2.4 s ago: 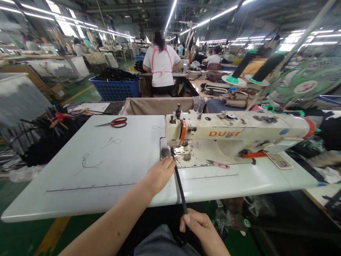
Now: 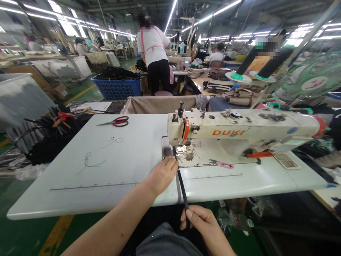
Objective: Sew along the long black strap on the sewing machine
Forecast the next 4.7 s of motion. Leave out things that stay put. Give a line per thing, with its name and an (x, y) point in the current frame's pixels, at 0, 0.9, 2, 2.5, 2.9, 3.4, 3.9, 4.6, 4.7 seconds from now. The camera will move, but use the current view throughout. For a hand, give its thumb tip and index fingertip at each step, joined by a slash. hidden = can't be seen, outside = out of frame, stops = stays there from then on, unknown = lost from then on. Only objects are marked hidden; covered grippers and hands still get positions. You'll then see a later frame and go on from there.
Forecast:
right hand: (185, 208)/(181, 223) (183, 209)/(180, 224) (183, 207)/(180, 220) (184, 208)/(181, 222) (183, 207)/(181, 222) (183, 207)/(180, 221) (181, 215)/(182, 219) (183, 207)/(179, 216) (184, 207)/(179, 216)

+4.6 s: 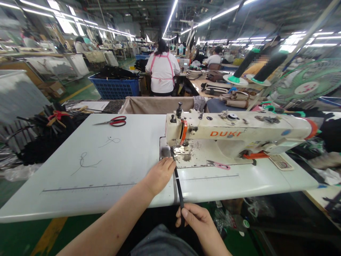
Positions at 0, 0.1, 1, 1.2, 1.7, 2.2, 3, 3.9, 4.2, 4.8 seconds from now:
right hand: (180, 208)/(176, 218) (181, 208)/(176, 217) (181, 208)/(178, 223) (180, 208)/(177, 221) (178, 218)/(181, 224) (180, 209)/(177, 220) (182, 211)/(178, 226) (179, 211)/(176, 213) (172, 228)/(173, 236) (185, 223)/(183, 239)

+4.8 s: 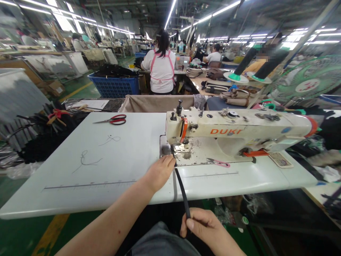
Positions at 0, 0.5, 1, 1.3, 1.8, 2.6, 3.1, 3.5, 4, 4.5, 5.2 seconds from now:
right hand: (185, 219)/(184, 234) (182, 222)/(181, 238) (186, 226)/(180, 232) (176, 231)/(174, 235) (169, 233)/(171, 239) (182, 221)/(179, 240) (183, 220)/(180, 240) (184, 226)/(182, 242) (183, 206)/(177, 209) (183, 213)/(180, 228) (183, 223)/(179, 242)

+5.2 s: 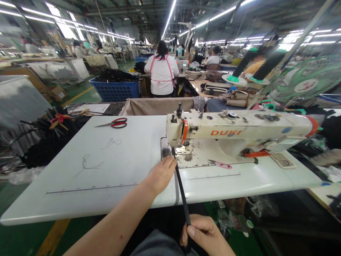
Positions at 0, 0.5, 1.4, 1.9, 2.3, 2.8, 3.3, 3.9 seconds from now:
right hand: (185, 227)/(182, 246) (186, 231)/(184, 244) (187, 221)/(183, 239) (186, 222)/(183, 240) (185, 221)/(183, 240) (183, 223)/(184, 228) (183, 214)/(179, 224) (185, 218)/(181, 231)

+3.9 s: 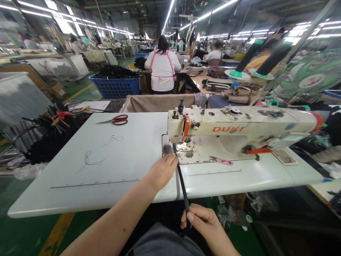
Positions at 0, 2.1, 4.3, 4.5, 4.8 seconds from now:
long black strap: (183, 185) (184, 175) (183, 175) (181, 176) (182, 179)

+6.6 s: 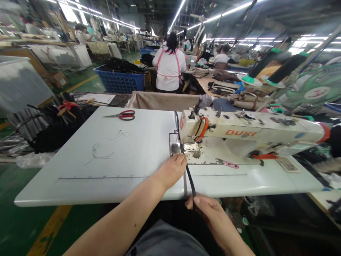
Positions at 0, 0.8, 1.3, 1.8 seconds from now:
right hand: (193, 196)/(188, 209) (199, 209)/(196, 224) (196, 197)/(188, 200) (192, 205)/(189, 218)

